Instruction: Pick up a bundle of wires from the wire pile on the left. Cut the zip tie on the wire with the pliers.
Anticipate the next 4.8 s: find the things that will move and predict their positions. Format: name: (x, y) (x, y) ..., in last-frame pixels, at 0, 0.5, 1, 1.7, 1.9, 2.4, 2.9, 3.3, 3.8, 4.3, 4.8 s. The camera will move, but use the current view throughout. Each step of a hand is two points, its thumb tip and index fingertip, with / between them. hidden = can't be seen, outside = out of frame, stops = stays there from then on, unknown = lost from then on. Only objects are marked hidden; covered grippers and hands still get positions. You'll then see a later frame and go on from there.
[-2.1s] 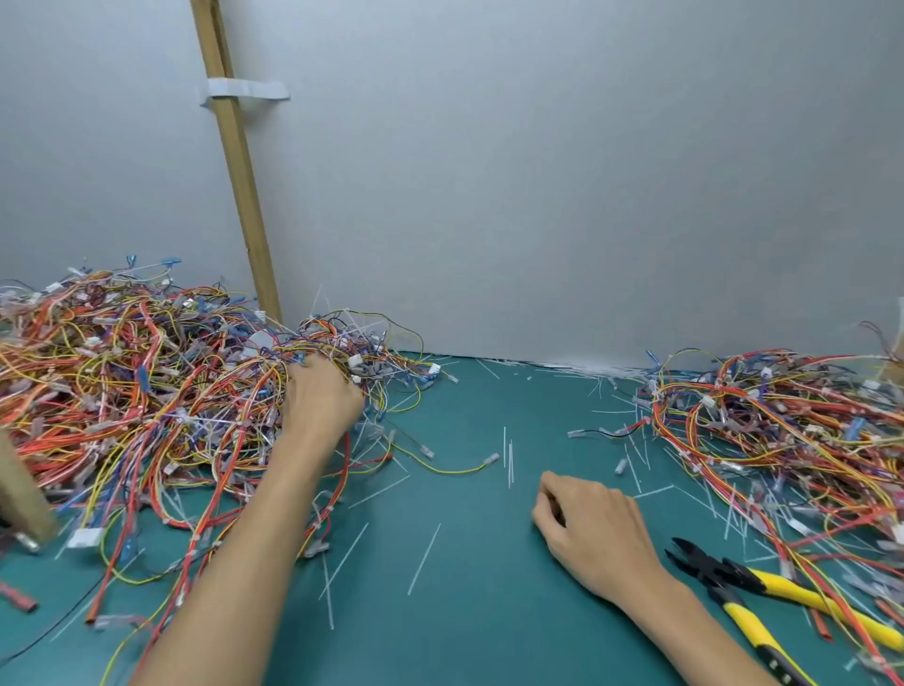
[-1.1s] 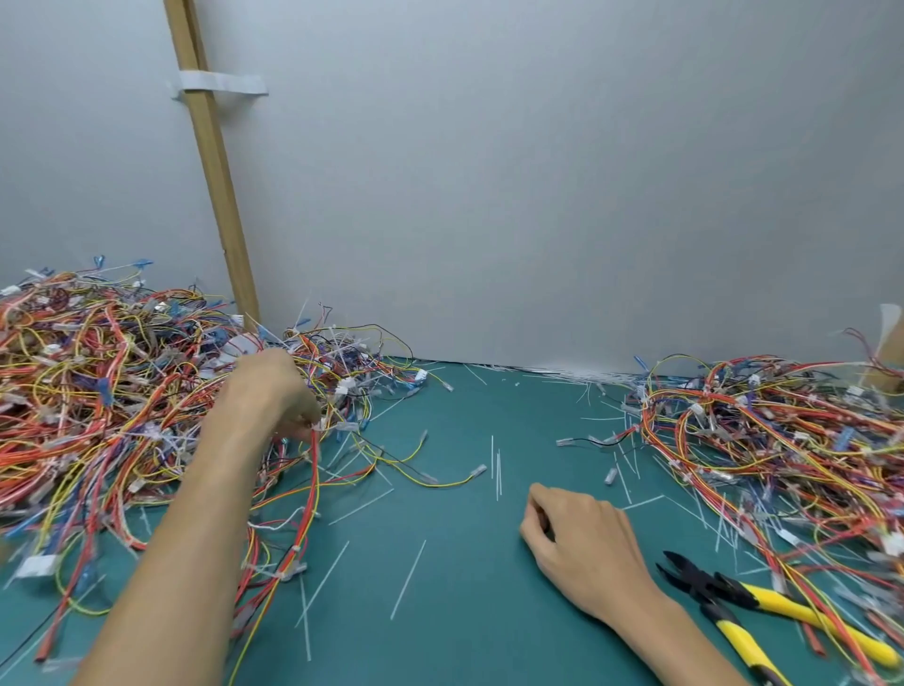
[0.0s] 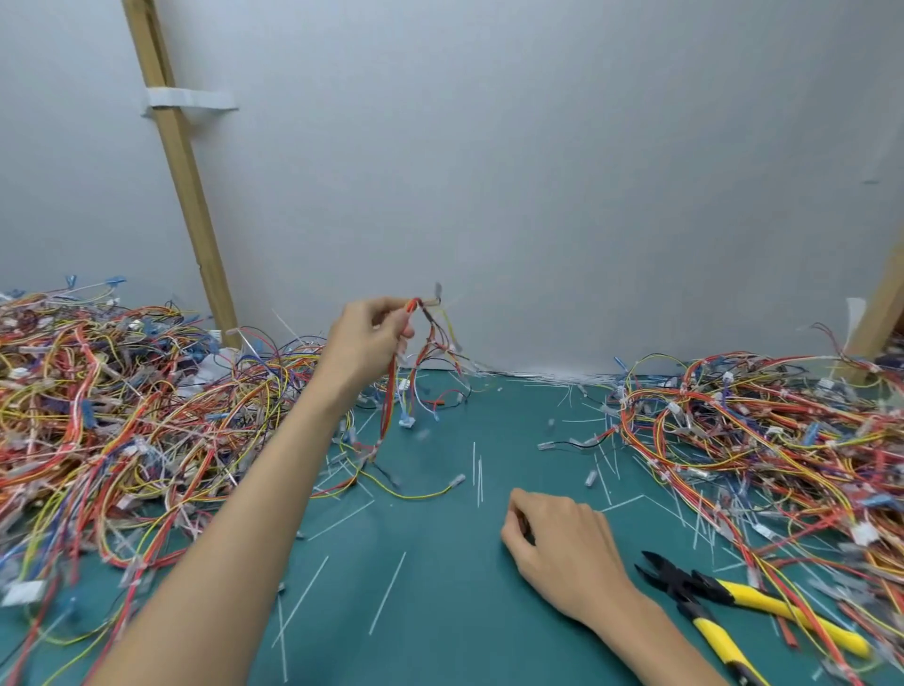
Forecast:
red, yellow and white wire bundle with zip ties: (388, 403) (491, 514) (533, 566) (538, 539) (533, 532) (532, 518) (499, 510) (480, 511) (482, 514) (478, 525) (486, 528)
left hand: (401, 311)/(416, 312) (487, 520)/(496, 468) (529, 566)/(528, 534) (429, 358)/(469, 378) (410, 352)/(467, 364) (492, 376)/(491, 337) (489, 364)/(490, 309) (483, 363)/(488, 312) (470, 368)/(478, 313) (484, 382)/(497, 323) (498, 378)/(509, 315)
right hand: (509, 509)/(532, 527) (539, 441)/(514, 462) (501, 468)/(489, 445) (500, 488)/(492, 439) (498, 488)/(489, 448) (515, 469)/(508, 425) (571, 370)/(546, 363) (503, 425)/(491, 389) (529, 404)/(532, 401) (559, 378)/(555, 375) (592, 370)/(574, 367)

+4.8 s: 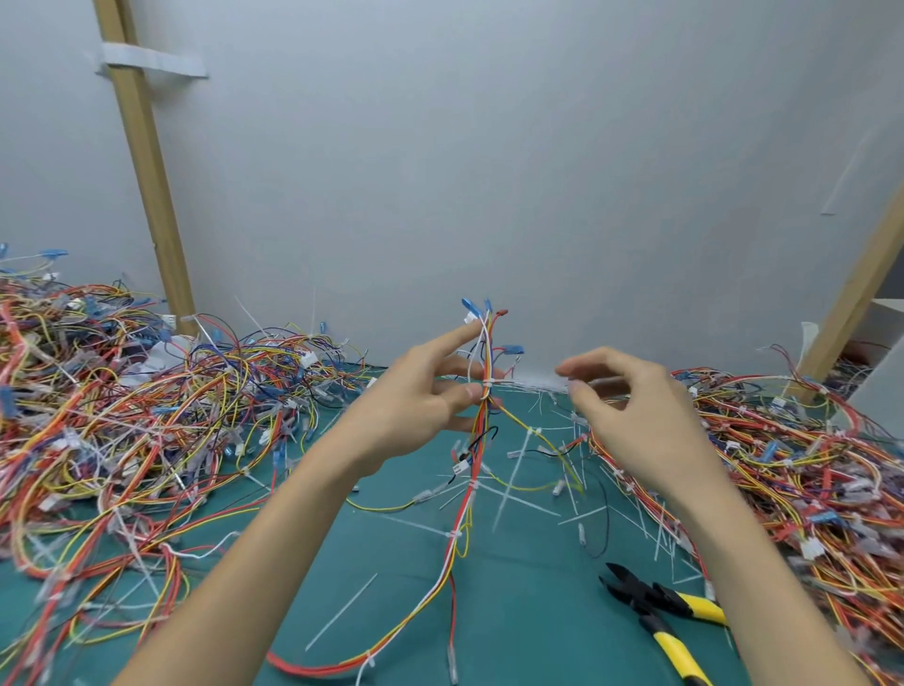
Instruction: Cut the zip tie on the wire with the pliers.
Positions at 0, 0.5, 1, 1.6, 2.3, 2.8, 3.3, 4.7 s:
red, yellow and white wire bundle with zip ties: (455, 540) (470, 520) (531, 513) (537, 498) (530, 505) (546, 513) (522, 503) (504, 456)
left hand: (475, 384)/(490, 320) (467, 376)/(499, 292) (441, 369)/(486, 322) (512, 516)/(553, 487) (511, 563)/(523, 579) (548, 562)/(589, 581) (534, 541)/(567, 521) (506, 407)/(515, 404)
right hand: (570, 381)/(553, 377) (494, 421)/(483, 413) (530, 381)/(504, 375) (559, 369)/(527, 354) (557, 374)/(526, 358) (551, 372)/(527, 355) (560, 374)/(537, 363) (497, 463)/(479, 453)

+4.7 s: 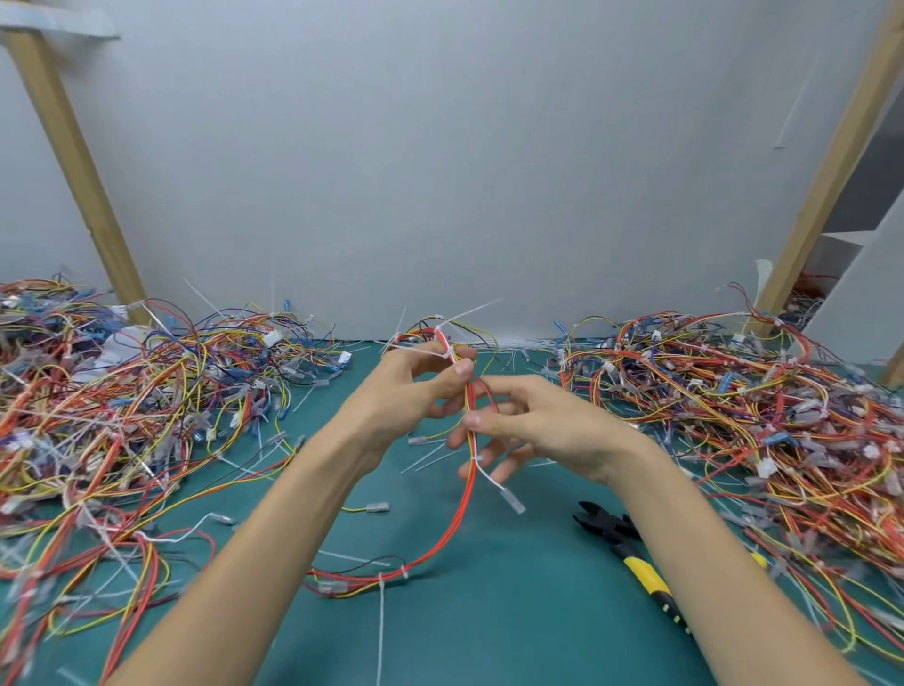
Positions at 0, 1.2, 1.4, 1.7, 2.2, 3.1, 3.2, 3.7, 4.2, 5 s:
red, yellow and white wire bundle with zip ties: (470, 410) (517, 400) (518, 401) (521, 397) (526, 388) (440, 494) (434, 518) (437, 513) (417, 541) (415, 559)
yellow and black cutting pliers: (630, 554) (630, 554) (630, 554) (630, 554) (630, 554) (630, 554) (630, 554) (630, 554) (630, 554) (655, 560)
left hand: (470, 362)/(479, 359) (494, 525)/(512, 509) (487, 530)/(516, 524) (478, 522)/(503, 516) (474, 513)/(499, 497) (396, 340)/(435, 358) (404, 341)/(429, 341) (425, 352)/(427, 323) (451, 412)/(457, 401) (453, 428)/(459, 426)
right hand: (463, 417)/(446, 409) (508, 358)/(496, 337) (509, 358)/(497, 337) (510, 356)/(500, 335) (516, 347)/(504, 328) (446, 505)/(405, 491) (449, 531)/(408, 521) (446, 525)/(431, 521) (507, 429)/(501, 449) (628, 622)/(643, 520)

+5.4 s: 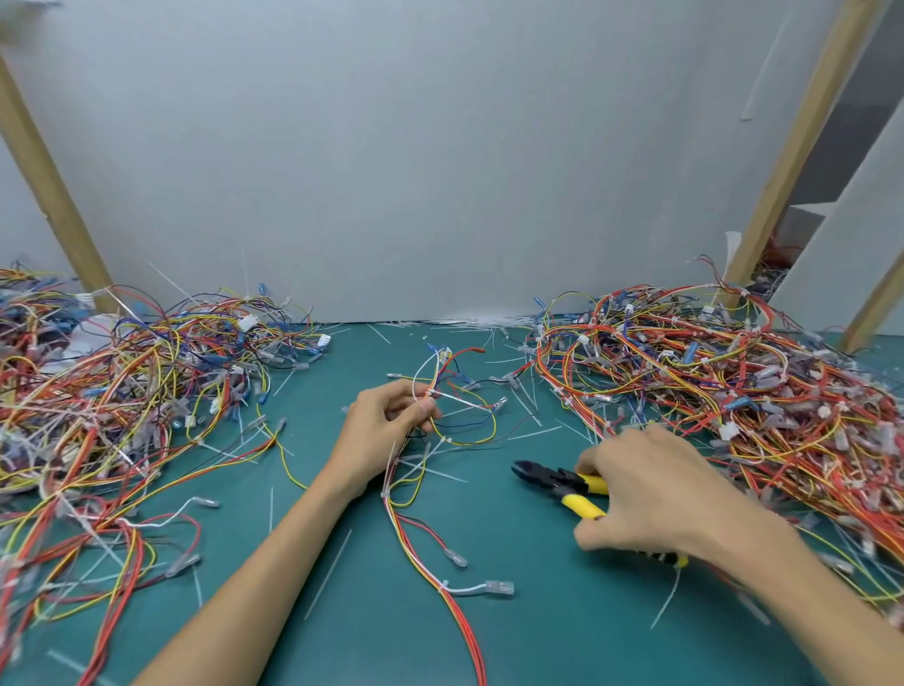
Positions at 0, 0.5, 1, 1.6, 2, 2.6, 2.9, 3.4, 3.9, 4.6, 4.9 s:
red, yellow and white wire bundle with zip ties: (397, 530) (399, 528) (395, 521) (391, 520) (391, 514) (396, 506) (399, 503) (390, 521) (390, 519) (399, 510) (393, 519)
yellow and black cutting pliers: (582, 494) (507, 404) (512, 392) (543, 371) (507, 381) (488, 392) (480, 401) (466, 404) (465, 414) (478, 410) (475, 410)
left hand: (430, 403)/(436, 403) (421, 391)/(421, 404) (418, 388)/(421, 401) (421, 393)/(421, 403) (422, 391)/(421, 402) (416, 396)/(424, 399) (411, 394)/(421, 396) (414, 406)/(418, 426) (415, 412)/(419, 433) (427, 404)/(429, 426) (427, 406)/(435, 423)
right hand: (576, 530)/(594, 491) (493, 403)/(498, 392) (495, 404)/(511, 410) (528, 388)/(528, 419) (488, 415)/(517, 434) (490, 442)/(523, 441) (490, 450)/(514, 434) (467, 440)/(484, 399) (466, 441)/(488, 424) (473, 437)/(495, 427) (472, 437)/(498, 427)

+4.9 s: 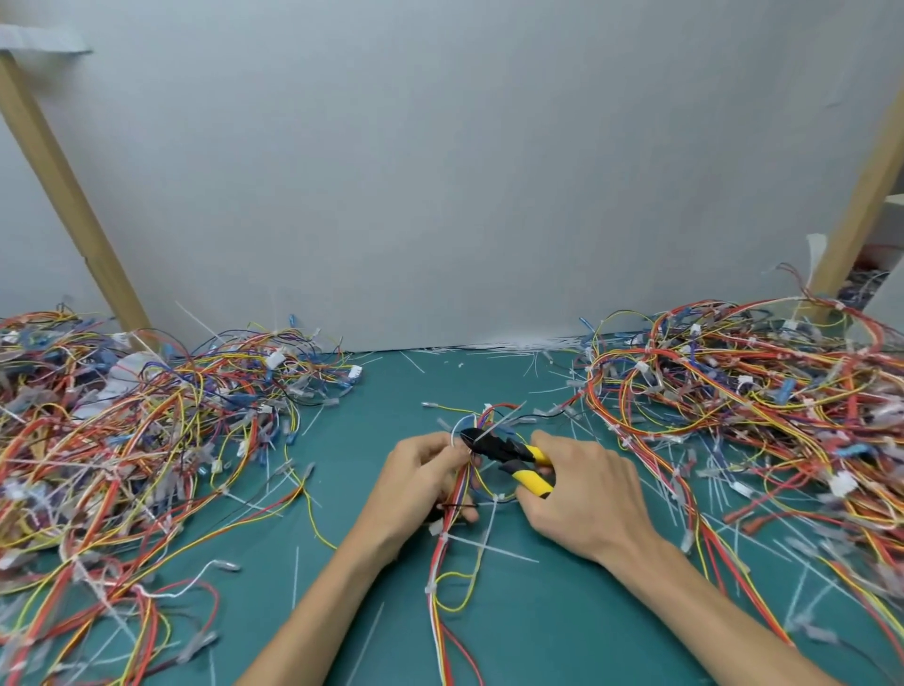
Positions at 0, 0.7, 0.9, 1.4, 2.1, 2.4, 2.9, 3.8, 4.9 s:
red, yellow and white wire bundle with zip ties: (431, 587) (431, 585) (434, 586) (435, 587) (435, 588) (432, 583) (436, 575) (433, 555) (436, 556)
yellow and black cutting pliers: (525, 465) (525, 462) (524, 459) (525, 464) (530, 465) (532, 463) (530, 453) (541, 447) (542, 451)
left hand: (467, 450)/(476, 471) (463, 457)/(470, 472) (463, 457)/(465, 470) (468, 457)/(468, 472) (469, 456)/(471, 472) (471, 452)/(475, 471) (466, 443)/(471, 461) (439, 423)/(449, 434) (444, 424)/(455, 435)
right hand: (520, 486)/(549, 474) (518, 489)/(533, 456) (517, 487)/(527, 437) (519, 489)/(529, 461) (521, 482)/(539, 473) (526, 481)/(540, 472) (525, 483)/(531, 434) (531, 469)/(540, 439) (534, 478)/(567, 466)

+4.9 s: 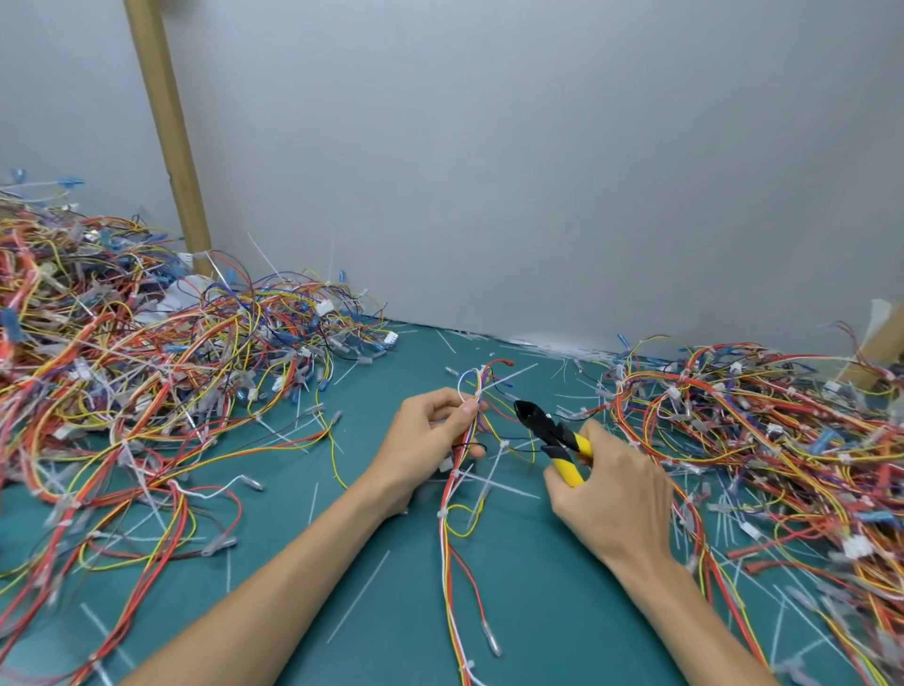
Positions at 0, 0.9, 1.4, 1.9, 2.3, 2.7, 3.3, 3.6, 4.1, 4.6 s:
red, yellow and white wire bundle with zip ties: (444, 523) (411, 514) (416, 523) (419, 530) (421, 535) (425, 538) (444, 534) (448, 532) (452, 536) (456, 543)
yellow and black cutting pliers: (564, 450) (549, 435) (540, 435) (543, 439) stops
left hand: (475, 403)/(483, 416) (459, 385)/(474, 411) (471, 402)/(475, 423) (480, 414)/(476, 440) (480, 413)/(474, 440) (484, 417)/(478, 441) (486, 403)/(493, 429) (487, 416)/(488, 428) (491, 423)/(485, 433) (494, 426)/(483, 437)
right hand: (550, 474)/(586, 468) (527, 448)/(546, 417) (531, 458)/(551, 422) (526, 459)/(545, 429) (527, 458)/(547, 445) (521, 460)/(546, 432) (526, 451)/(550, 455) (522, 456)/(544, 434) (523, 454)/(539, 442) (524, 456)/(540, 432)

